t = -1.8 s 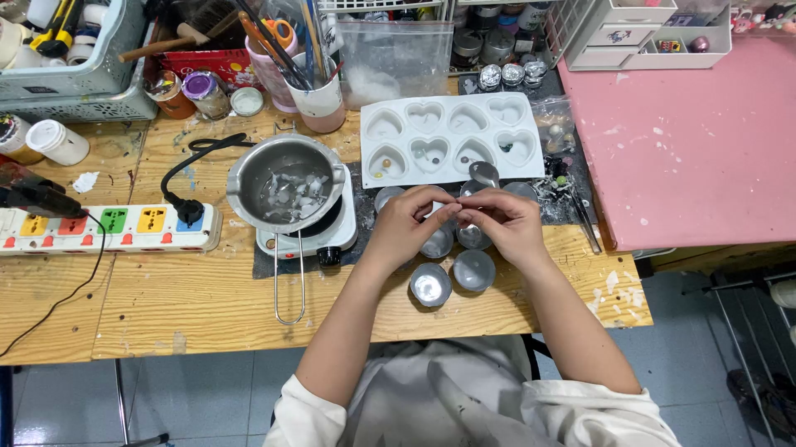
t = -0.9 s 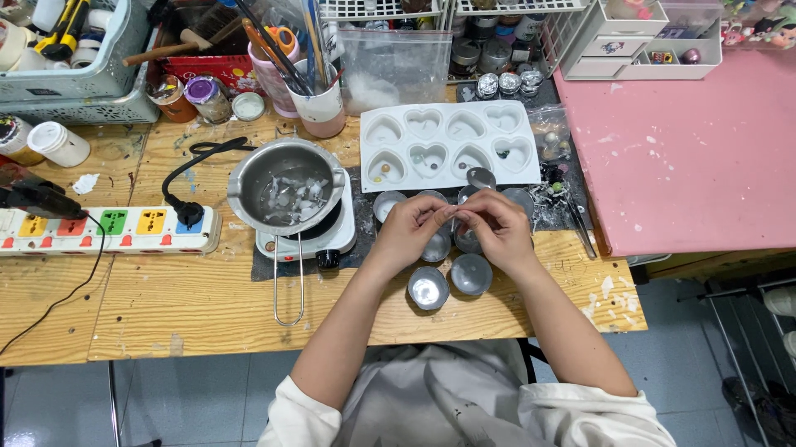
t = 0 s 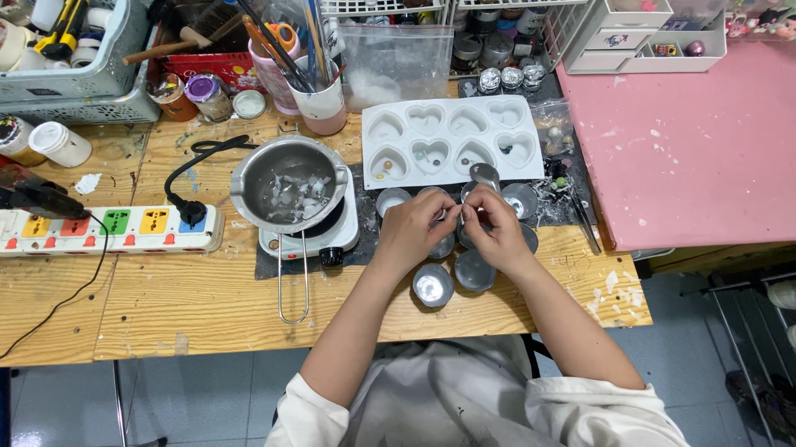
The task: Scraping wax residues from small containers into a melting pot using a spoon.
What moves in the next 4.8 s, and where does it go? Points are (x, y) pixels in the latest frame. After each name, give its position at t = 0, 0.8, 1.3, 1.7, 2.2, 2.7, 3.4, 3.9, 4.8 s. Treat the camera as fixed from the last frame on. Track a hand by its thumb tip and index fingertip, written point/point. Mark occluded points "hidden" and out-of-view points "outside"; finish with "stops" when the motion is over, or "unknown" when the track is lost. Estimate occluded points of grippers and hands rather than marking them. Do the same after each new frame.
left hand: (461, 212)/(450, 210) (458, 209)/(447, 207) (451, 200)/(442, 199) (450, 206)/(448, 204) (456, 213)/(453, 207) (451, 203)/(446, 202) (453, 204)/(457, 205) (422, 179)/(435, 194) (412, 177)/(417, 157)
right hand: (463, 210)/(468, 214) (464, 208)/(464, 213) (464, 209)/(465, 209) (459, 213)/(457, 202) (470, 208)/(468, 202) (561, 161)/(569, 152) (459, 213)/(462, 193) (431, 182)/(432, 174) (428, 188)/(419, 172)

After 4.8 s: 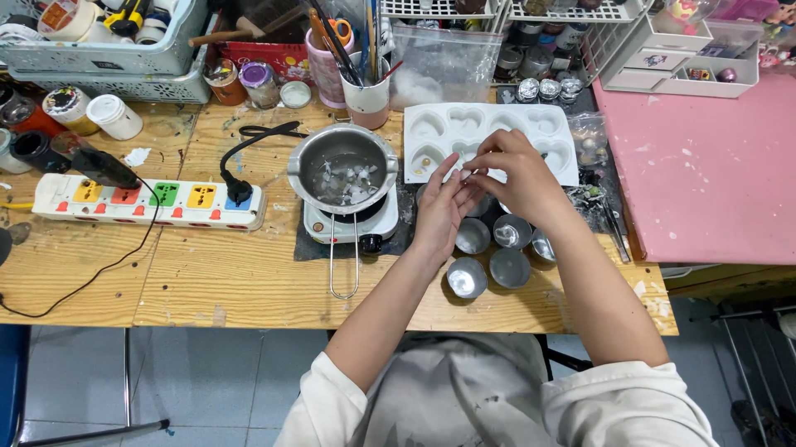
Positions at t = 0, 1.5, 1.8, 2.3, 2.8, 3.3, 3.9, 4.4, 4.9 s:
metal spoon: (585, 157) (585, 157) (585, 157) (585, 157) (585, 157) (550, 187) (540, 186) (495, 184) (505, 172)
small round metal tin: (509, 267) (509, 267) (509, 267) (520, 261) (508, 219) (482, 206) (478, 192) (463, 200) (466, 191)
left hand: (454, 173)/(459, 155) (474, 218)/(464, 211) (469, 217)/(467, 207) (502, 212)/(495, 205) (484, 188)/(511, 215) (462, 176)/(493, 191) (450, 170)/(478, 173) (438, 181)/(464, 187) (451, 181)/(460, 172)
right hand: (473, 183)/(466, 167) (477, 294)/(485, 284) (487, 297)/(504, 267) (512, 287)/(519, 279) (518, 251)/(529, 239) (531, 200)/(545, 197) (525, 199)/(527, 189) (498, 202)/(500, 197) (504, 198)/(507, 191)

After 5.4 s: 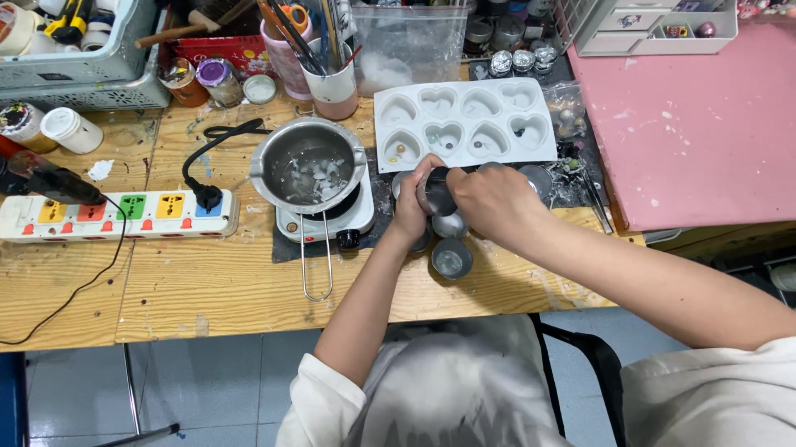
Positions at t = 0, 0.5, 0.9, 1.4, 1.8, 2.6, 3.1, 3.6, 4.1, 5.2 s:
metal spoon: (444, 183) (456, 188) (458, 168) (457, 187) (467, 190) (454, 187) (462, 199) (464, 200) (470, 200) (520, 247)
small round metal tin: (437, 192) (445, 207) (450, 189) (450, 204) (451, 202) (445, 197) (454, 212) (453, 212) (460, 206) (463, 208)
left hand: (419, 169)/(441, 177) (437, 176)/(461, 176) (431, 167)/(447, 164) (437, 173)/(462, 184) (435, 169)/(464, 188) (425, 172)/(454, 183) (448, 179)/(463, 206) (456, 184)/(443, 216) (454, 175)/(461, 212) (457, 181)/(469, 195)
right hand: (471, 194)/(472, 189) (482, 207)/(483, 197) (481, 184)/(484, 183) (488, 192)/(488, 189) (488, 195)/(502, 197) (470, 201)/(477, 201) (486, 215)/(487, 212) (483, 222)/(489, 220) (502, 203)/(508, 201) (467, 215)/(478, 239)

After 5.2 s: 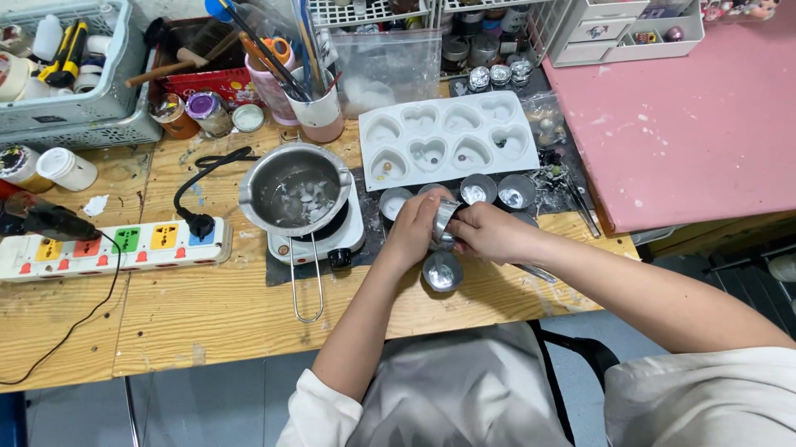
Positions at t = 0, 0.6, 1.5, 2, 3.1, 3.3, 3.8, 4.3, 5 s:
metal spoon: (504, 255) (497, 250) (500, 249) (509, 238) (502, 241) (505, 237) (418, 174) (358, 160) (395, 129)
small round metal tin: (444, 220) (439, 214) (437, 206) (444, 193) (444, 214) (443, 210) (433, 204) (430, 201) (426, 196)
left hand: (435, 194)/(449, 207) (419, 191)/(448, 196) (412, 211)/(438, 184) (423, 196)/(445, 170) (427, 184)/(453, 198) (421, 184)/(445, 192) (407, 179)/(431, 195) (424, 184)/(434, 202) (398, 167)/(435, 201)
right hand: (449, 227)/(462, 249) (442, 219)/(453, 243) (443, 205)/(453, 236) (452, 195)/(461, 222) (448, 218)/(464, 226) (449, 217)/(469, 239) (392, 165)/(410, 186) (309, 189)/(303, 128) (375, 129)/(398, 124)

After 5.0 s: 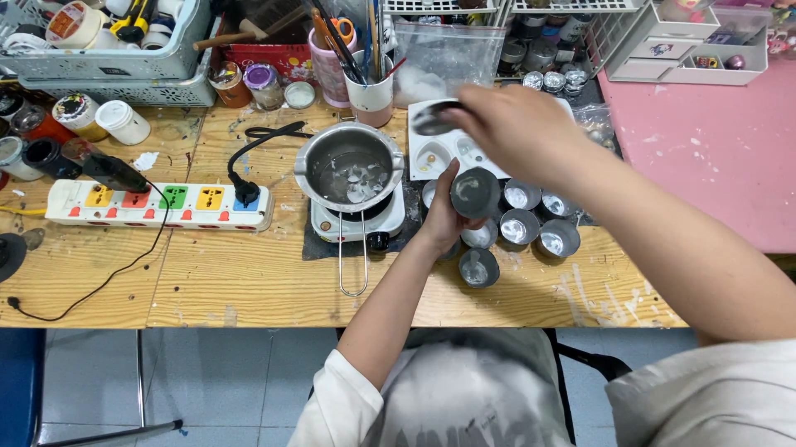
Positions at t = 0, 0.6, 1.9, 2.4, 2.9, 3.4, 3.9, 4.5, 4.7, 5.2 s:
metal spoon: (466, 120) (489, 197) (542, 259) (556, 249) (546, 240) (531, 203) (392, 150) (431, 133) (427, 132) (429, 115)
small round metal tin: (475, 192) (477, 206) (489, 210) (488, 204) (485, 197) (475, 197) hidden hidden hidden (481, 199)
left hand: (452, 161)/(484, 199) (468, 175)/(490, 198) (477, 183)/(498, 202) (470, 203)/(493, 181) (461, 190)/(487, 177) (455, 178)/(482, 184) (483, 197)/(483, 207) (474, 185)/(484, 207) (477, 190)/(484, 212) (456, 168)/(491, 191)
right hand: (449, 117)/(468, 117) (517, 205)/(513, 188) (492, 222)/(496, 243) (502, 211)/(499, 232) (492, 211)/(515, 230) (477, 168)/(510, 202) (367, 166)/(389, 120) (359, 149)/(407, 130) (357, 162)/(406, 128) (401, 117)/(428, 100)

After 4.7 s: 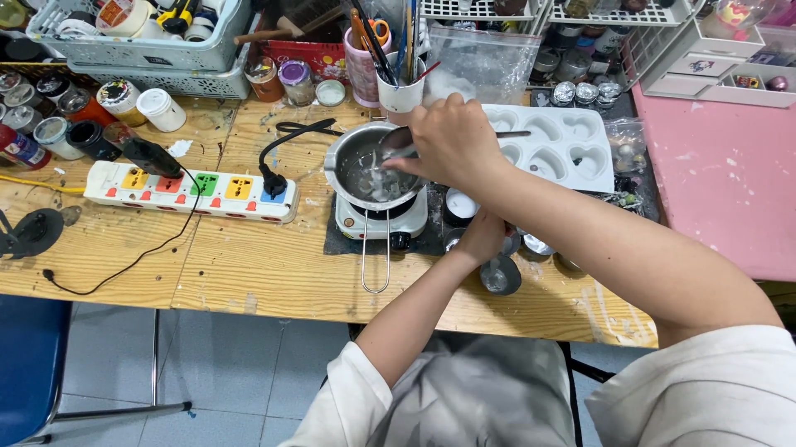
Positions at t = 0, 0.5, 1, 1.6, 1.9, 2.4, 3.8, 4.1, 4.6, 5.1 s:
metal spoon: (460, 138) (465, 122) (539, 206) (523, 214) (525, 215) (528, 226) (532, 236) (571, 286) (581, 278) (585, 264)
small round metal tin: hidden (509, 208) (519, 210) (515, 228) (514, 228) (518, 228) (520, 234) (525, 230) (527, 225) (523, 219)
left hand: (504, 198)/(510, 221) (485, 176)/(520, 201) (499, 175)/(532, 192) (509, 195)/(530, 212) (510, 197)/(526, 219) (515, 196)/(535, 220) (522, 206)/(534, 227) (523, 203)/(537, 219) (515, 206)/(538, 210) (505, 211)/(528, 192)
right hand: (388, 164)/(440, 133) (437, 122)/(465, 106) (579, 213)/(564, 189) (557, 229)/(549, 210) (557, 232)/(548, 211) (567, 248)/(553, 223) (536, 244)/(539, 245) (528, 239)/(527, 256) (532, 232)/(544, 252) (539, 220)/(558, 238)

